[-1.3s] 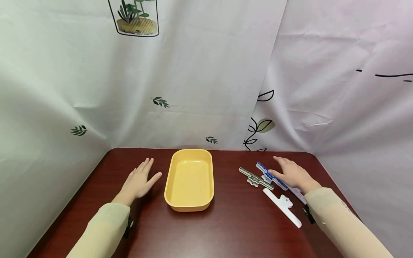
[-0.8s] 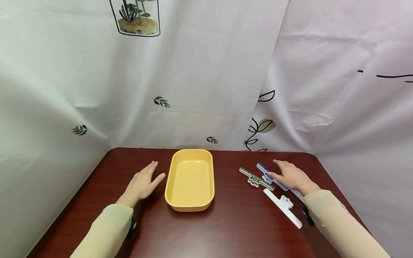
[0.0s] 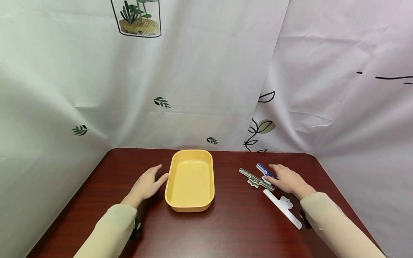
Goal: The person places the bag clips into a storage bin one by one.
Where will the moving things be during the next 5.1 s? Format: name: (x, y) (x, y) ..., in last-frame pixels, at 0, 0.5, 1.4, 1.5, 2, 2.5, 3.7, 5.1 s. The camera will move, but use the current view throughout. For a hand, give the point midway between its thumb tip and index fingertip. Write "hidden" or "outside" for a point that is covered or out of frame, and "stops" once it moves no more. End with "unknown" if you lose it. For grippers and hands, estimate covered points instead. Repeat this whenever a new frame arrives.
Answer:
grey-green bag clip: (256, 180) (256, 180) (256, 180) (256, 180) (255, 179) (252, 178) (246, 179) (241, 183)
right hand: (267, 173) (262, 176) (258, 182) (257, 182) (255, 184) (253, 185) (249, 186) (246, 189)

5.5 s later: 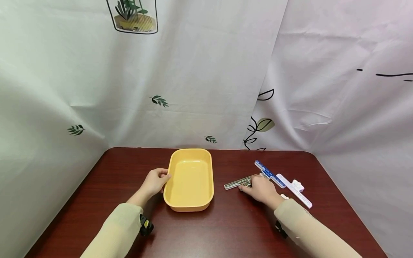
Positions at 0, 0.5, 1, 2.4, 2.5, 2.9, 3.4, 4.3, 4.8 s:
right hand: (245, 191) (246, 188) (247, 184) (251, 179) (250, 179) (251, 179) (248, 177) (245, 176) (245, 175)

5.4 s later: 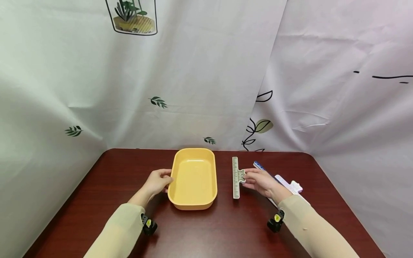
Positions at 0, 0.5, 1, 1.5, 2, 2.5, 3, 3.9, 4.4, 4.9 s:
grey-green bag clip: (237, 177) (233, 178) (230, 176) (226, 173) (222, 172) (218, 171) (214, 173) (208, 172) (204, 170) (201, 169)
right hand: (241, 176) (238, 176) (236, 175) (229, 172) (225, 170) (221, 170) (217, 171) (211, 171) (207, 169) (204, 168)

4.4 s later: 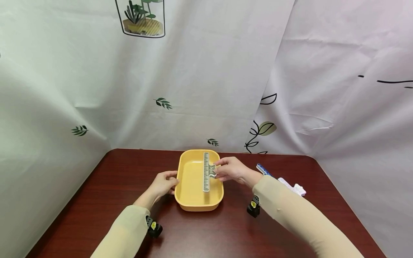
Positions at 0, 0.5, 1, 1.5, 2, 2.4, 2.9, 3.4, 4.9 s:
grey-green bag clip: (208, 171) (205, 171) (202, 170) (199, 173) (197, 173) (196, 175) (193, 176) (192, 176) (188, 179)
right hand: (211, 170) (208, 169) (205, 168) (202, 171) (200, 171) (198, 172) (195, 173) (194, 174) (188, 177)

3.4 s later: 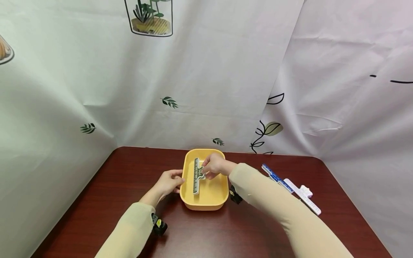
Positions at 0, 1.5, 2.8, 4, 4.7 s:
right hand: (199, 173) (193, 176) (193, 179) (193, 177) (195, 173)

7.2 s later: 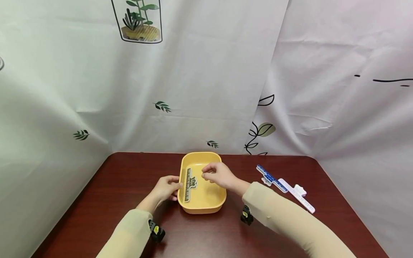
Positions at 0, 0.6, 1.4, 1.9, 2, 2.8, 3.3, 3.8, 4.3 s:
right hand: (198, 176) (201, 178) (208, 179) (214, 177) (216, 177) (224, 178) (229, 179) (235, 180) (243, 179)

